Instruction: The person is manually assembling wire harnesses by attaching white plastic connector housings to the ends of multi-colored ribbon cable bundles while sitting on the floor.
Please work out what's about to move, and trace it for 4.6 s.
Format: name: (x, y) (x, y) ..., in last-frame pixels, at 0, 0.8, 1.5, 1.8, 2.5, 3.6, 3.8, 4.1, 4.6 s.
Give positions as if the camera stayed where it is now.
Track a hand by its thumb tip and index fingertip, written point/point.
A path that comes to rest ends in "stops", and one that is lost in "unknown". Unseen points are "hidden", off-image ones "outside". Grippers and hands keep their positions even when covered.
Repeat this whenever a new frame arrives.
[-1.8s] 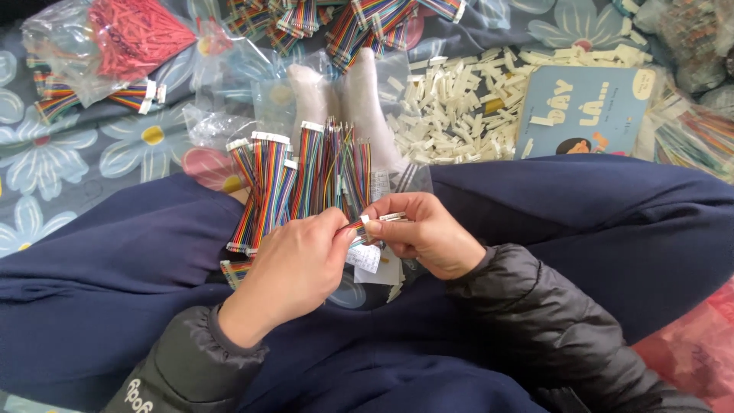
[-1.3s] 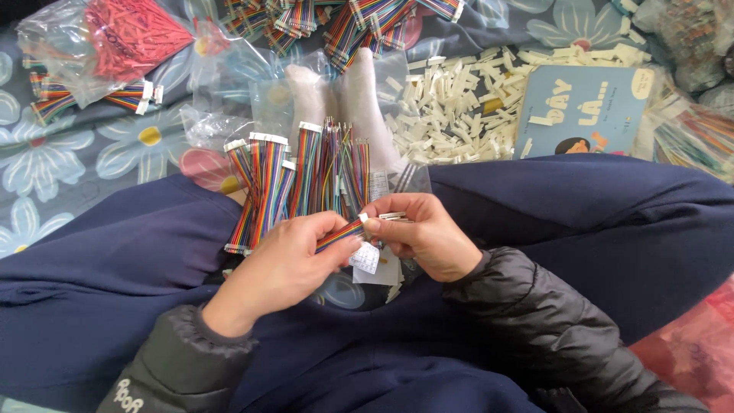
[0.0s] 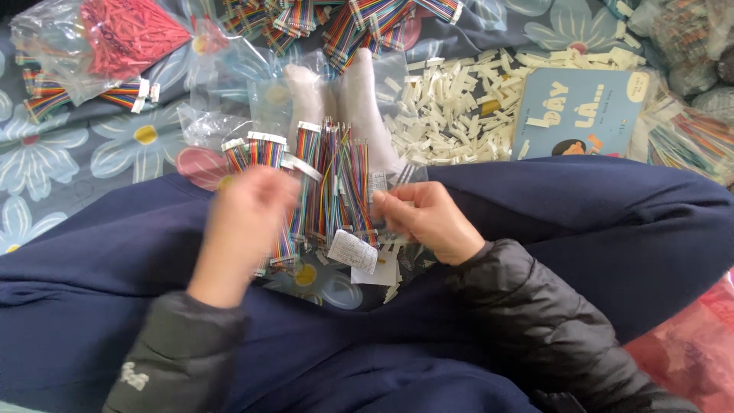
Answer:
rainbow ribbon cable: (287, 218) (254, 202) stops
rainbow ribbon cable: hidden (362, 183) (361, 170) (329, 179) (331, 218) (344, 275) (351, 285) stops
white connector housing: (304, 168) (256, 144) stops
handful of white connector housings: (400, 230) (415, 251) hidden hidden hidden hidden hidden hidden (418, 233)
left hand: (293, 187)/(295, 189) (370, 197)/(385, 200) (384, 213)/(398, 222) (311, 148)/(331, 145) (333, 173)/(347, 165) (383, 216)/(390, 228) (384, 225)/(393, 232) (384, 232)/(386, 239) (385, 232)/(383, 241)
right hand: (377, 195)/(379, 217) (378, 217)/(385, 250) (371, 237)/(386, 261) (366, 247)/(375, 267) (381, 271)/(380, 271) (381, 194)/(372, 199) (373, 211)/(367, 211) (382, 205)/(376, 210) (387, 201)/(381, 211)

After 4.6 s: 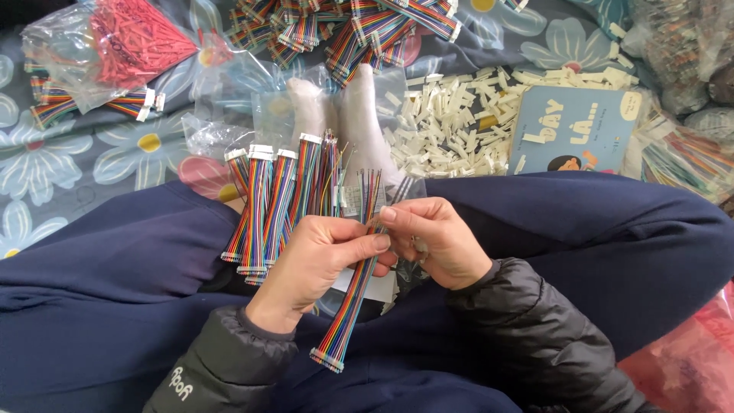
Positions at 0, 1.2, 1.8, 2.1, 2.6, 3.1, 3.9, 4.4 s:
rainbow ribbon cable: (353, 296) (344, 280) (327, 278) (329, 282) (330, 289) stops
white connector housing: hidden hidden (388, 208) (377, 218) (378, 226) (373, 226) stops
left hand: (385, 242)/(382, 250) (383, 226)/(387, 239) (374, 224)/(374, 249) (380, 237)/(380, 257) (379, 253)/(381, 267) (378, 248)/(380, 262) stops
right hand: (387, 212)/(381, 221) (394, 192)/(375, 210) (399, 211)/(365, 191) (385, 220)/(371, 213) (383, 237)/(366, 203) (386, 235)/(378, 230) stops

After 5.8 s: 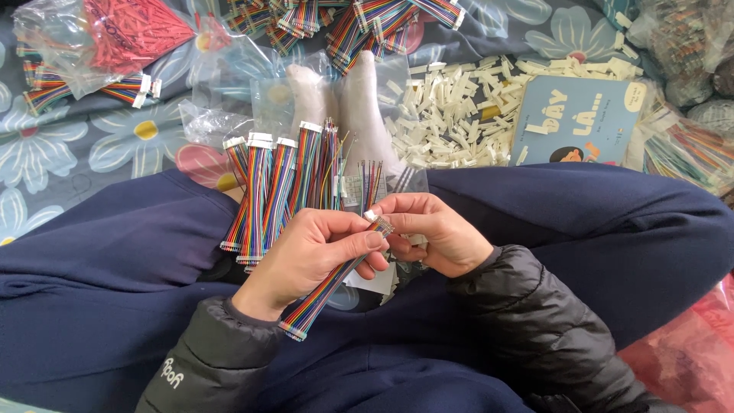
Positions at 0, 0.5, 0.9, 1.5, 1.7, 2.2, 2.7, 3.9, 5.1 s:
rainbow ribbon cable: (333, 280) (332, 280) (332, 280) (325, 282) (322, 281) (319, 285) (315, 283) (320, 284) (323, 281)
left hand: (383, 235)/(385, 254) (383, 236)/(385, 255) (383, 236)/(385, 257) (373, 241)/(371, 263) (369, 246)/(365, 269) (367, 253)/(365, 274) (366, 251)/(363, 271) (369, 253)/(367, 265) (364, 243)/(373, 257)
right hand: (384, 220)/(377, 217) (384, 220)/(377, 217) (385, 221)/(377, 218) (387, 220)/(379, 215) (387, 225)/(379, 222) (388, 227)/(380, 225) (389, 232)/(377, 228) (391, 229)/(382, 231) (380, 219)/(382, 232)

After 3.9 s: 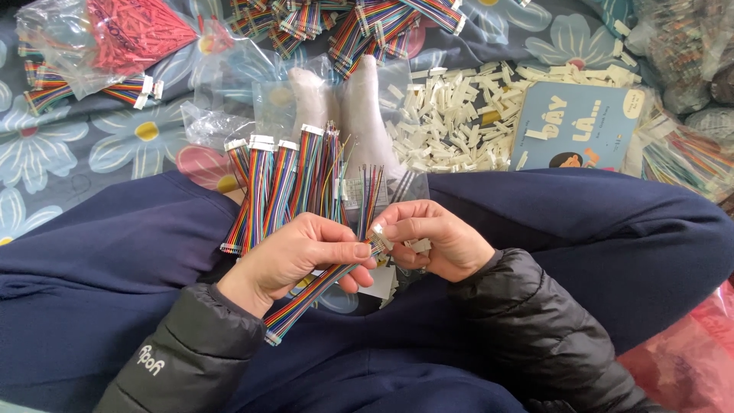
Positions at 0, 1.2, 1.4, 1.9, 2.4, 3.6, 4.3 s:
rainbow ribbon cable: (321, 285) (324, 282) (325, 284) (328, 283) (325, 276) (314, 270) (309, 268)
white connector housing: (377, 229) hidden hidden hidden (373, 213) (374, 228) (370, 226)
left hand: (370, 255)/(368, 267) (366, 245)/(374, 259) (368, 249)/(376, 260) (368, 246)/(377, 255) (368, 233)/(370, 249) (365, 251)/(361, 266) (359, 250)/(357, 263)
right hand: (392, 231)/(383, 232) (381, 221)/(383, 234) (380, 223)/(384, 236) (381, 222)/(385, 234) (381, 218)/(363, 198) (385, 233)/(373, 229) (383, 233)/(372, 225)

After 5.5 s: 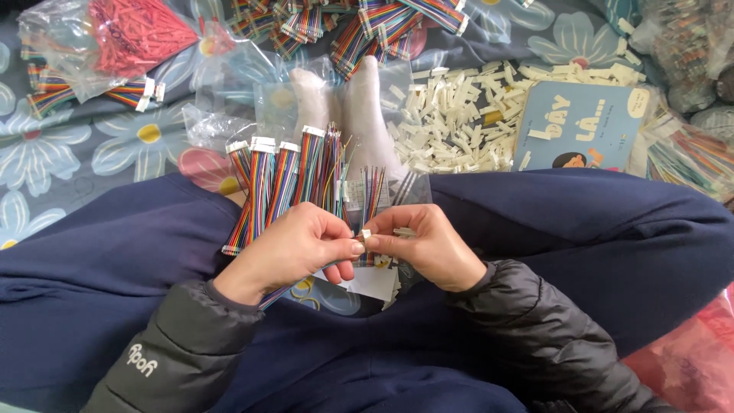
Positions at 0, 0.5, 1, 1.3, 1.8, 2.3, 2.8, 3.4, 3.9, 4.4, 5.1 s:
rainbow ribbon cable: (305, 272) (308, 268) (311, 269) (311, 269) (310, 272) (308, 270) (308, 274) (346, 242) (351, 242) (351, 240) (348, 234)
left hand: (353, 251)/(355, 266) (355, 231)/(366, 239) (349, 233)/(364, 236) (348, 233)/(346, 265) (351, 237)/(345, 269) (347, 237)/(344, 265) (351, 238)/(345, 268) (345, 240)/(354, 255) (348, 245)/(352, 272) (352, 244)/(357, 269) (360, 235)/(354, 253)
right hand: (364, 244)/(364, 236) (370, 236)/(372, 232) (378, 234)/(376, 229) (376, 236)/(376, 231) (376, 237)/(374, 232) (375, 239)/(373, 232) (371, 241)/(371, 236) (372, 236)/(372, 233) (368, 240)/(370, 237) (367, 239)/(371, 236) (370, 228)/(367, 222)

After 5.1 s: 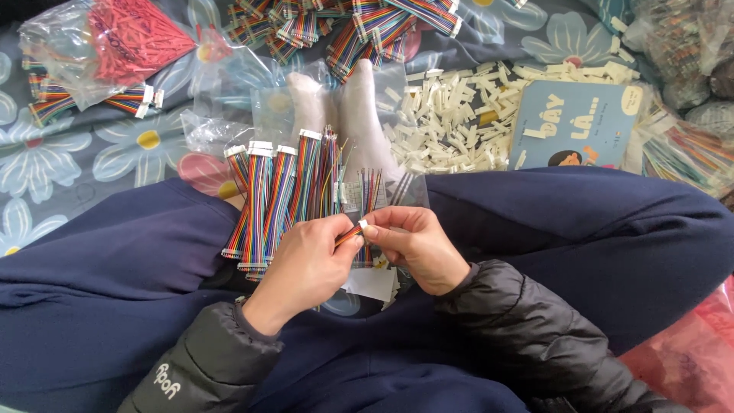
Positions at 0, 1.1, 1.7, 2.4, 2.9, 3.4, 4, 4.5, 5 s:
bunch of rainbow cables with white connectors: (271, 200) (279, 212) (226, 221) (256, 199) (175, 190) outside outside stops
handful of white connector housings: hidden hidden hidden hidden (368, 231) (410, 211) hidden hidden hidden
bunch of bare-ended rainbow cables: (346, 194) (346, 194) (346, 194) (346, 194) (346, 194) (346, 194) (346, 194) (375, 208) (375, 213)
left hand: (355, 238)/(350, 256) (296, 200)/(233, 144) (243, 191)/(198, 166) (300, 208)/(213, 152) (172, 178)/(171, 157) outside (373, 22)/outside (366, 182)/(345, 178) (381, 206)/(361, 210)
right hand: (366, 231)/(362, 226) (344, 228)/(328, 208) (353, 229)/(336, 205) (289, 225)/(281, 174) (344, 188)/(324, 176) (404, 177)/(387, 173) (402, 161)/(388, 190) (405, 207)/(419, 230) (385, 215)/(403, 233)

